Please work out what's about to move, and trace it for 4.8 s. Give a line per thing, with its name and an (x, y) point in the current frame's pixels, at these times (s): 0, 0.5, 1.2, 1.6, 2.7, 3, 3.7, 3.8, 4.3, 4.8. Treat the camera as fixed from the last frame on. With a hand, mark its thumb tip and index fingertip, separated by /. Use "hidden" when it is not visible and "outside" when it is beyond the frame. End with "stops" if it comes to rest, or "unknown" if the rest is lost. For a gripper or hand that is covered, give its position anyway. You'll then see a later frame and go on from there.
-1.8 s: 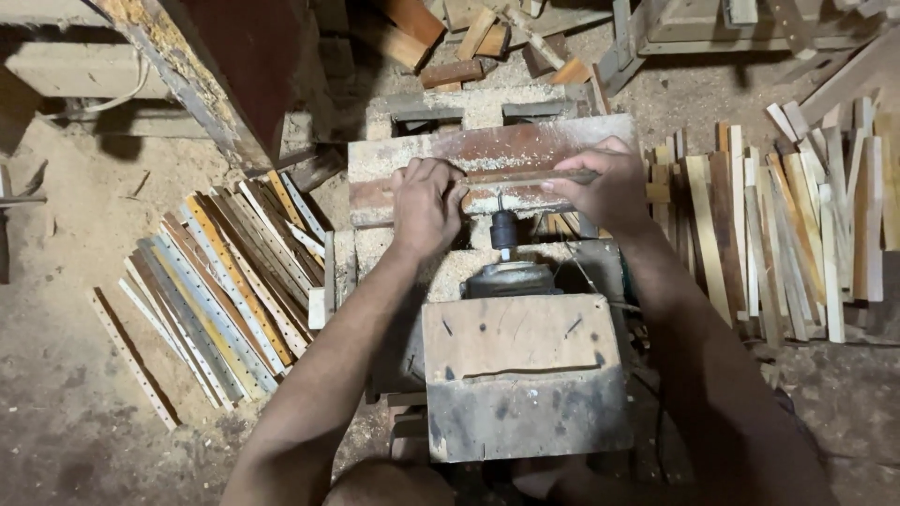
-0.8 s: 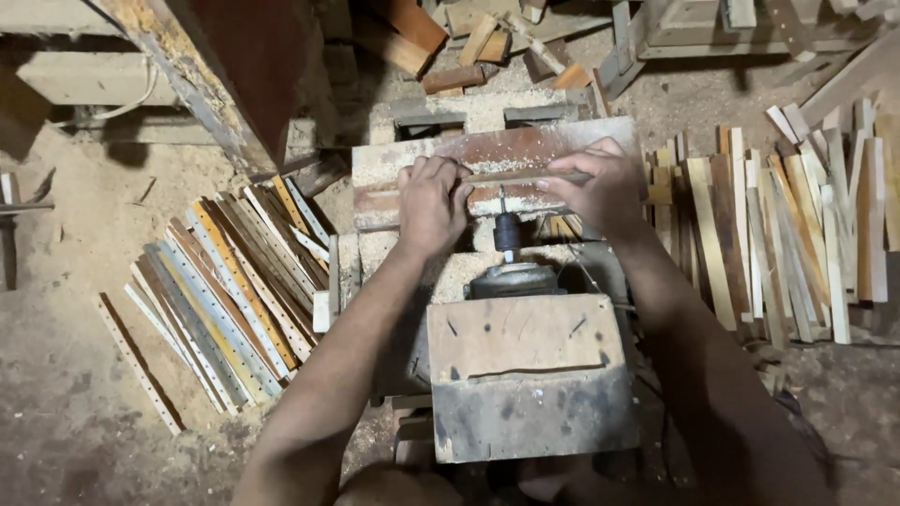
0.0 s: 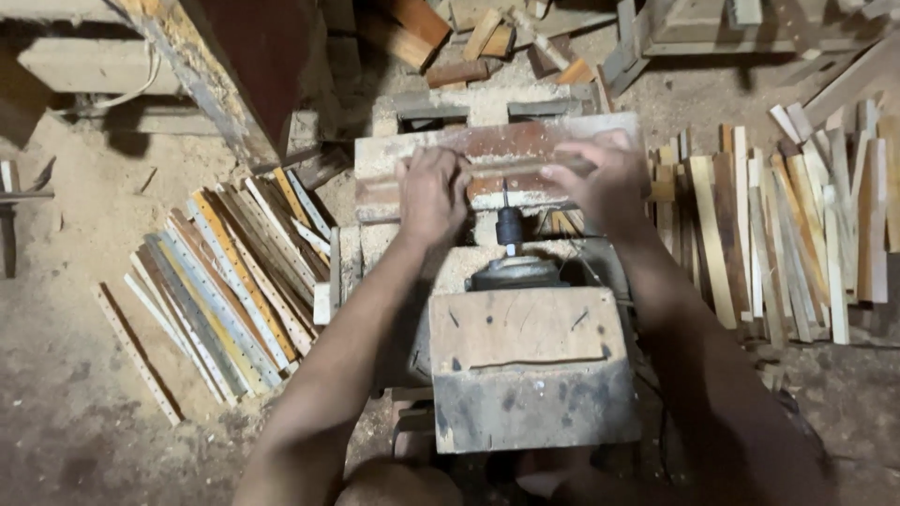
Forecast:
pale wooden strip: (489, 173) (480, 178) (474, 190) (457, 176) (443, 179) (437, 181) (434, 195) (434, 195) (419, 183) (419, 189)
left hand: (467, 177)/(464, 175) (468, 185)/(466, 179) (470, 196)/(467, 192) (466, 183)/(465, 174) (454, 182)/(451, 175) (469, 184)/(466, 177) (468, 196)/(464, 193) (467, 197)/(463, 192) (467, 184)/(465, 176) (468, 192)/(465, 185)
right hand: (544, 172)/(557, 154) (538, 179)/(545, 166) (541, 189)/(546, 176) (532, 178)/(538, 162) (535, 173)/(536, 156) (532, 179)/(533, 164) (530, 188)/(530, 174) (530, 189)/(531, 173) (520, 180)/(518, 164) (520, 183)/(518, 170)

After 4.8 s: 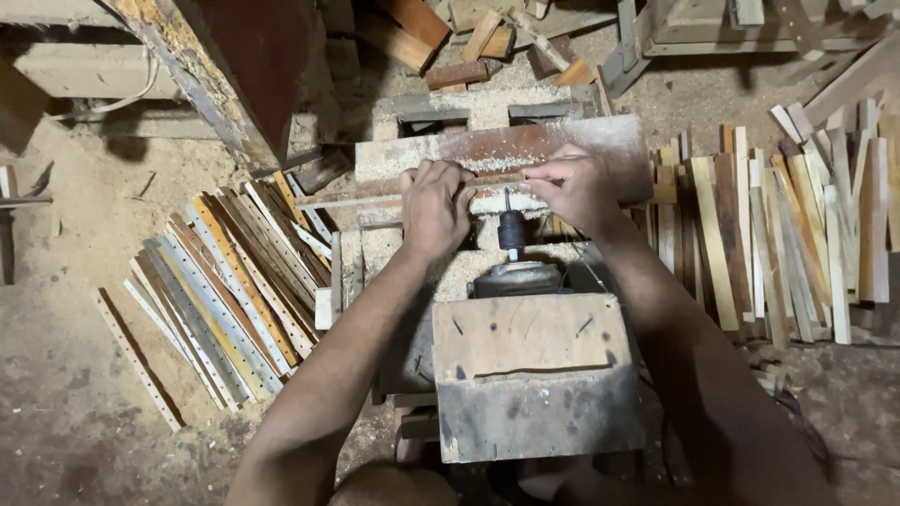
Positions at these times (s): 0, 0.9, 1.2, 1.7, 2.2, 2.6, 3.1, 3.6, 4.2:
pale wooden strip: (422, 193) (409, 171) (215, 183) (205, 280) hidden hidden hidden hidden hidden
orange-brown wooden strip: hidden hidden hidden hidden hidden hidden (734, 248) (749, 240) (675, 170)
left hand: (472, 195)/(468, 188) (385, 208)/(387, 203) (249, 235)/(244, 219) (229, 301)/(221, 302) (313, 201)/(290, 169) (695, 225)/(661, 219) (698, 263)/(688, 255) (700, 246)/(683, 224) (656, 64)/(604, 67)
right hand: (524, 186)/(522, 172) (481, 158)/(479, 146) (224, 224)/(212, 208) (170, 316)/(199, 310) (514, 149)/(509, 130) (742, 245)/(750, 275) (668, 286)/(667, 285) (749, 285)/(734, 278) (779, 250)/(728, 236)

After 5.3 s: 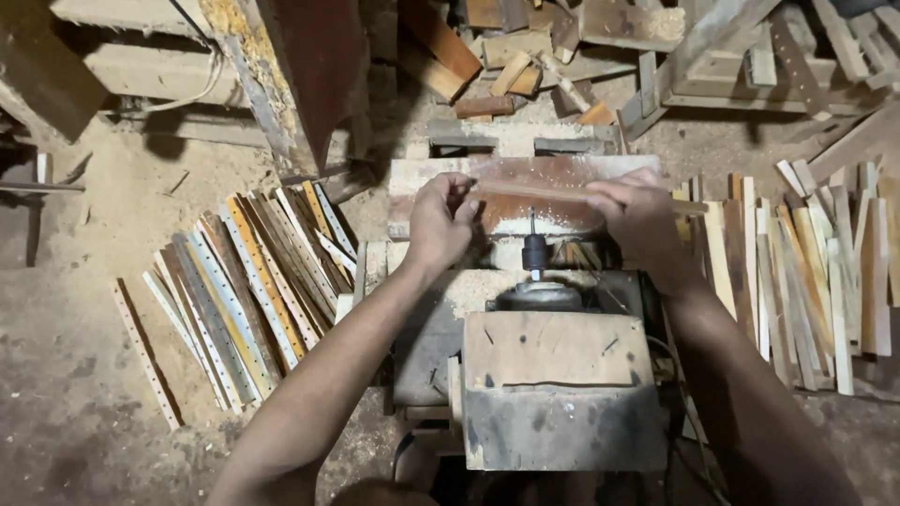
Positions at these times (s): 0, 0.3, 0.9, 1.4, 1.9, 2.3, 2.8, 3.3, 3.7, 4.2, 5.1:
orange-brown wooden strip: (582, 195) (601, 200) (624, 198) (627, 199) (624, 207) (614, 201) (612, 205) (606, 212) (590, 201) (592, 204) (568, 203)
left hand: (479, 207)/(473, 189) (499, 207)/(500, 194) (516, 208)/(517, 198) (519, 211)/(520, 202) (519, 218)/(521, 213) (503, 206)/(504, 201) (508, 211)/(506, 205) (516, 217)/(513, 219) (511, 208)/(507, 204) (508, 214)/(505, 209) (488, 212)/(485, 207)
right hand: (586, 196)/(586, 188) (591, 203)/(593, 192) (556, 209)/(572, 194) (562, 210)/(575, 199) (560, 210)/(570, 210) (563, 212)/(585, 193) (572, 212)/(588, 197) (564, 219)/(577, 209) (553, 210)/(570, 193) (562, 206)/(573, 199) (580, 209)/(593, 199)

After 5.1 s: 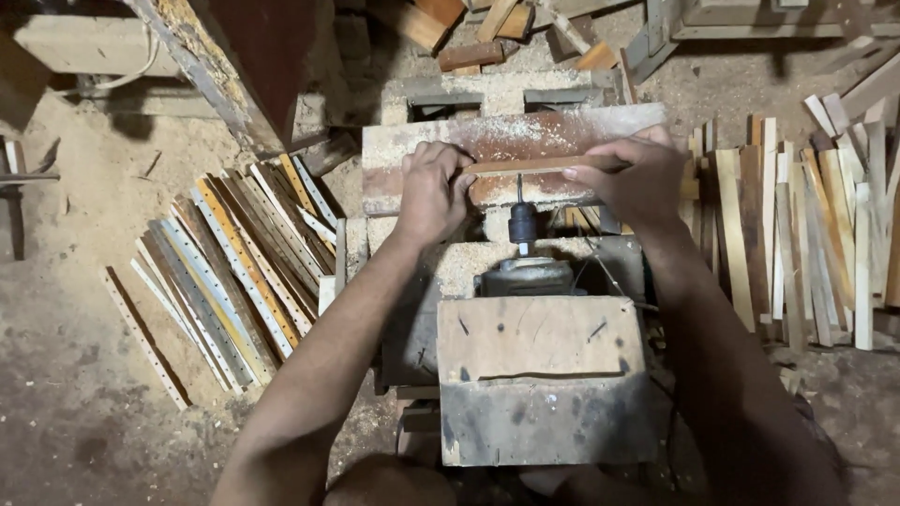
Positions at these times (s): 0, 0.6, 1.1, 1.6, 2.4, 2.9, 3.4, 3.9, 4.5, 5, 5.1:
orange-brown wooden strip: (557, 164) (543, 165) (541, 166) (534, 175) (518, 167) (503, 165) (499, 171) (493, 178) (488, 169) (484, 179) (483, 178)
left hand: (470, 180)/(466, 174) (479, 178)/(473, 173) (488, 180)/(481, 174) (487, 189)/(480, 184) (466, 185)/(458, 178) (459, 176)/(452, 168) (476, 181)/(470, 174) (475, 189)/(469, 184) (482, 180)/(478, 174) (481, 192)/(476, 186) (483, 188)/(477, 184)
right hand: (569, 171)/(584, 159) (567, 176)/(586, 156) (550, 172)/(563, 160) (545, 180)/(560, 170) (562, 176)/(578, 153) (568, 173)/(578, 143) (560, 178)/(568, 161) (557, 183)/(569, 163) (553, 174)/(562, 159) (549, 183)/(558, 169) (550, 182)/(557, 167)

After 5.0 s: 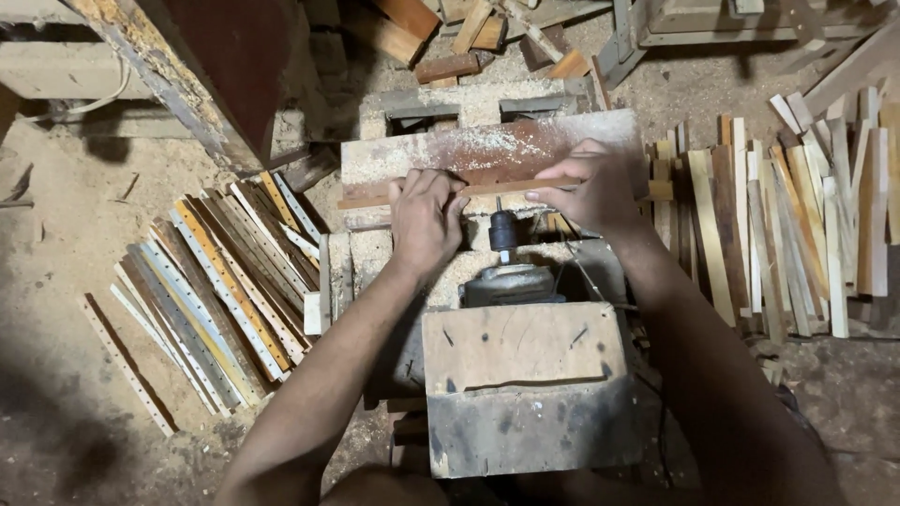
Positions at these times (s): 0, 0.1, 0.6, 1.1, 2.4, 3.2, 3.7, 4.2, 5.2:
orange-brown wooden strip: (465, 191) (465, 190) (447, 182) (446, 198) (430, 195) (410, 191) (406, 194) (410, 189) (142, 278)
left hand: (463, 204)/(458, 198) (465, 200)/(459, 196) (466, 191)/(459, 184) (466, 206)/(460, 200) (465, 199)/(462, 193) (466, 191)/(462, 185) (466, 198)/(460, 191) (453, 194)/(449, 176) (183, 323)/(178, 309)
right hand: (529, 193)/(537, 178) (530, 191)/(536, 176) (532, 182)/(536, 166) (532, 196)/(535, 180) (531, 188)/(533, 177) (518, 184)/(516, 171) (518, 188)/(517, 178) (514, 176)/(512, 158) (158, 323)/(180, 297)

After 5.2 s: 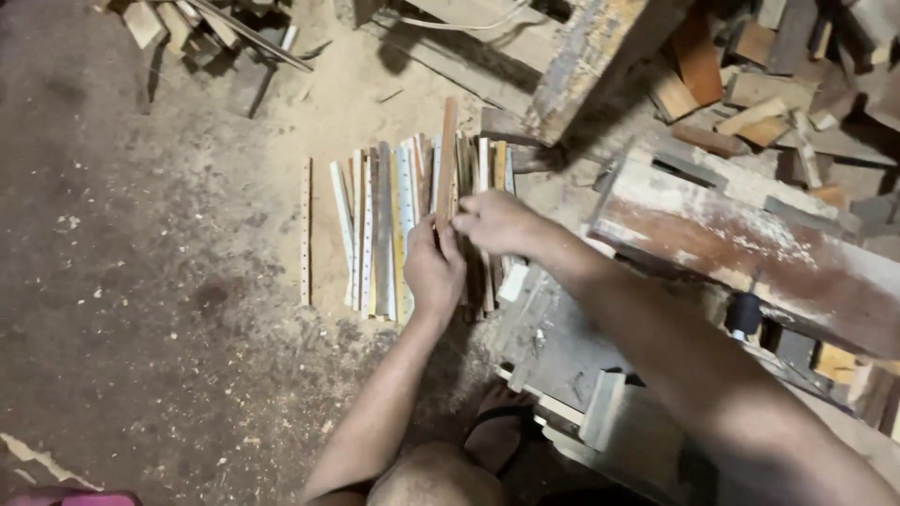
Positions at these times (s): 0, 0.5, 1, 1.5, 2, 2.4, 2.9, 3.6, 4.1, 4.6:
dark brown wooden strip: hidden hidden hidden (884, 487) (899, 493) (889, 491) outside outside (887, 326) (866, 305)
left hand: (445, 232)/(440, 218) (520, 219)/(506, 191) outside outside outside outside outside outside (791, 269)/(810, 257) (722, 257)/(728, 246)
right hand: (451, 224)/(458, 211) (592, 209)/(584, 208) outside (862, 458)/(863, 450) (894, 479)/(895, 481) (883, 485)/(887, 489) outside/(887, 491) outside outside (799, 292)/(832, 274)

